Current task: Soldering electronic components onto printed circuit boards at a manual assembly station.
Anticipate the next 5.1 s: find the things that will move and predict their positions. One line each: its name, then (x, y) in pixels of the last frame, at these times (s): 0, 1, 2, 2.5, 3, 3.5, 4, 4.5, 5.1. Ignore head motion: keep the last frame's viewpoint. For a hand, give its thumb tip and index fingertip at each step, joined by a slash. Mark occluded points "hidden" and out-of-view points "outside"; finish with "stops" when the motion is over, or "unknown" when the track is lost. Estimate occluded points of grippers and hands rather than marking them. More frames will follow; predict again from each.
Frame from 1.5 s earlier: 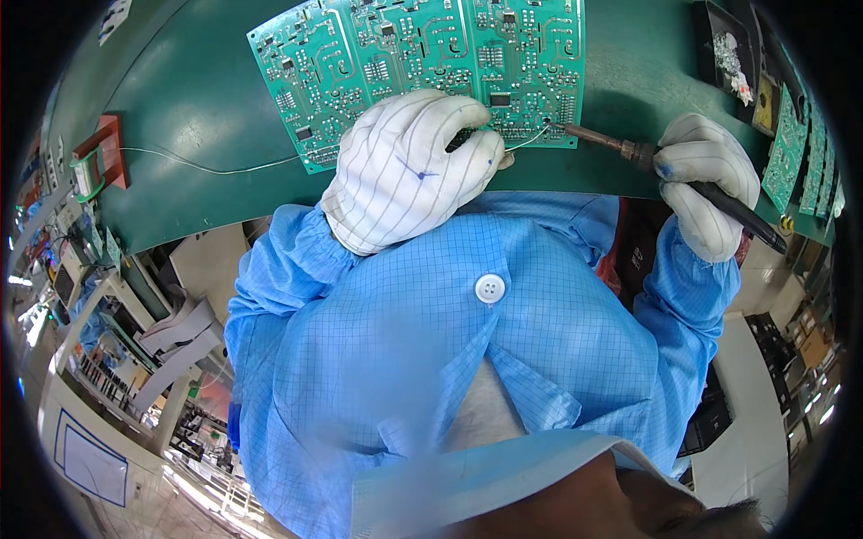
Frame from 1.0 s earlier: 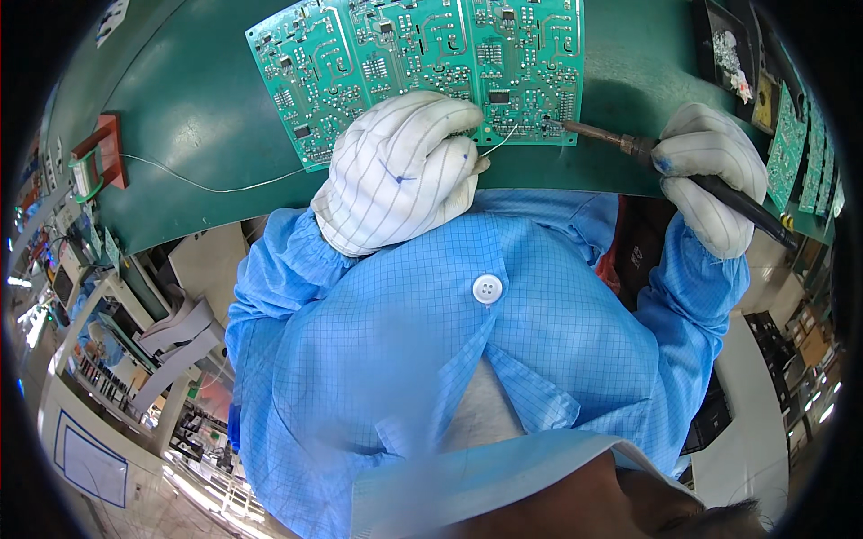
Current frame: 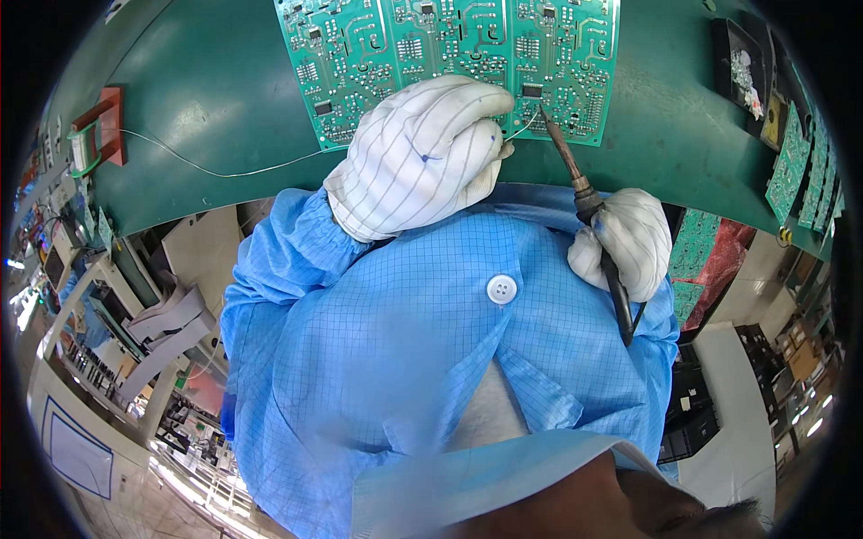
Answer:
large green circuit board panel: (450, 57) (452, 58) (452, 58) (502, 34) (507, 40) stops
soldering iron with black handle: (592, 216) (635, 219) (648, 206) (763, 168) (743, 157) (716, 154) (689, 181) (634, 196) (623, 183)
thin silver solder wire: (317, 154) (319, 153) (320, 153) (309, 136) (284, 144) (288, 143) (288, 152) stops
left hand: (489, 145)/(489, 132) (500, 165)/(495, 148) (491, 158)/(483, 149) (498, 148)/(506, 134) (461, 131)/(473, 104) (462, 135)/(459, 125) (446, 138)/(444, 132) (444, 141)/(442, 135) (438, 143)/(438, 136)
right hand: (583, 224)/(599, 217) (628, 242)/(644, 220) (647, 236)/(656, 210) (758, 172)/(767, 166) (745, 173)/(756, 159) (719, 169)/(730, 150) (683, 202)/(703, 178) (631, 232)/(640, 197) (621, 235)/(625, 186)

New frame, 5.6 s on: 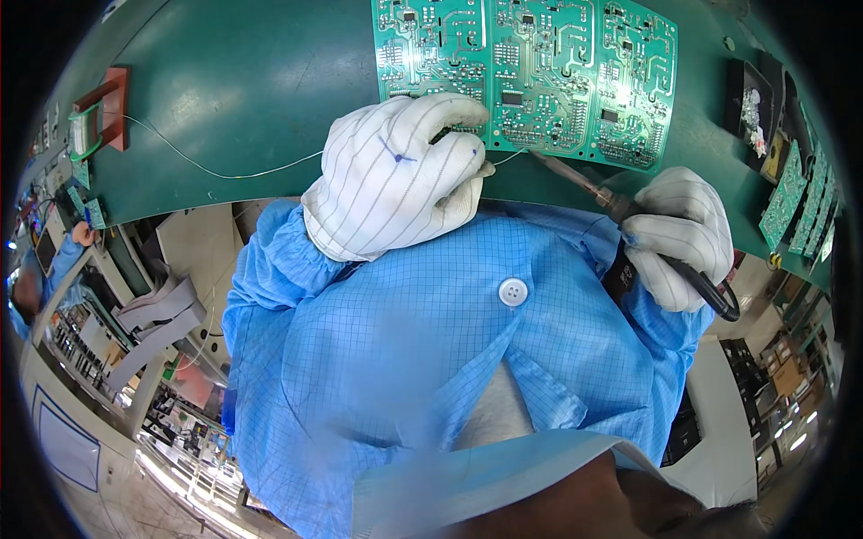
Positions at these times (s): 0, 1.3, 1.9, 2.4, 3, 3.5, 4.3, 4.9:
large green circuit board panel: (542, 70) (542, 70) (542, 70) (542, 70) (544, 62) (546, 56) (565, 96) (562, 99)
soldering iron with black handle: (634, 218) (633, 198) (595, 197) (593, 197) (752, 195) (675, 163) (719, 167) (703, 128)
thin silver solder wire: (311, 156) (316, 156) (319, 150) (320, 150) (314, 151) (249, 153) (339, 84) (358, 80)
left hand: (465, 160)/(463, 156) (475, 131)/(485, 121) (487, 122)/(492, 113) (487, 125)/(493, 113) (492, 132)/(489, 116) (432, 43)/(407, 36) (531, 78)/(529, 62) (539, 92)/(536, 77)
right hand: (629, 257)/(636, 222) (619, 203)/(651, 193) (581, 203)/(602, 197) (583, 200)/(600, 196) (745, 196)/(759, 195) (660, 174)/(684, 164) (714, 191)/(727, 166) (711, 168)/(713, 134)

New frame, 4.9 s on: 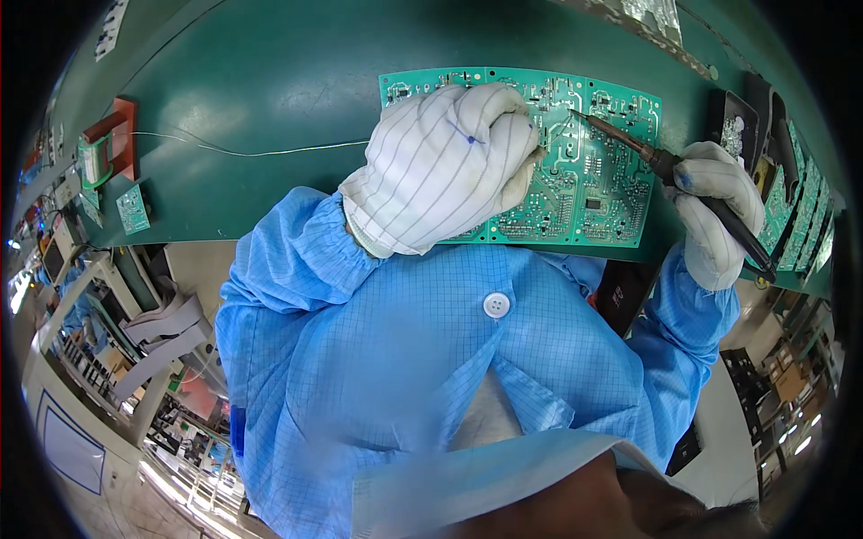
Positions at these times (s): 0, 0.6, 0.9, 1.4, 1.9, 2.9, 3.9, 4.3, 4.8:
large green circuit board panel: (531, 154) (531, 154) (533, 155) (558, 158) (570, 157) (566, 153) (566, 153) (567, 159) (569, 163)
soldering iron with black handle: (673, 171) (676, 171) (674, 170) (745, 218) (678, 233) (631, 168) (630, 165) (715, 204) (705, 241)
thin silver solder wire: (347, 143) (341, 144) (289, 185) (306, 202) (311, 182) (320, 173) (322, 173) (309, 184) (322, 199)
left hand: (512, 146)/(507, 136) (506, 142)/(506, 131) (456, 155)/(457, 135) (459, 179)/(463, 154) (462, 147)/(457, 139) (477, 134)/(467, 123) (476, 132)/(470, 121) (471, 141)/(458, 129) (465, 202)/(460, 198)
right hand: (679, 211)/(682, 177) (683, 215)/(684, 180) (681, 218)/(681, 181) (738, 230)/(754, 210) (674, 238)/(685, 220) (630, 212)/(635, 168) (632, 216)/(632, 165) (711, 210)/(721, 195) (704, 249)/(717, 236)

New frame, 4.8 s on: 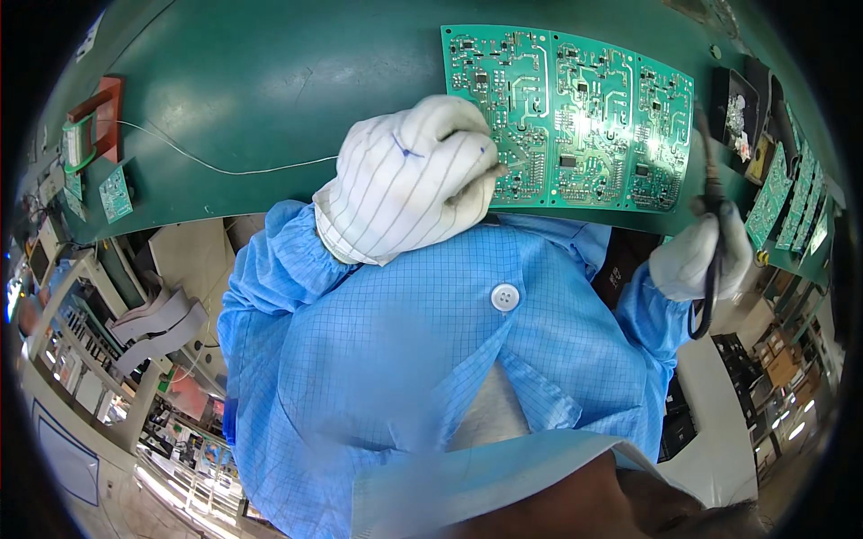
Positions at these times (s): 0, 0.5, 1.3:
large green circuit board panel: (592, 121) (614, 97) (608, 92)
soldering iron with black handle: (716, 210) (692, 153) (683, 181)
left hand: (479, 164)/(477, 157) (487, 151)/(489, 145) (450, 169)/(454, 167)
right hand: (715, 218)/(727, 205) (687, 166)/(704, 146) (675, 198)/(695, 179)

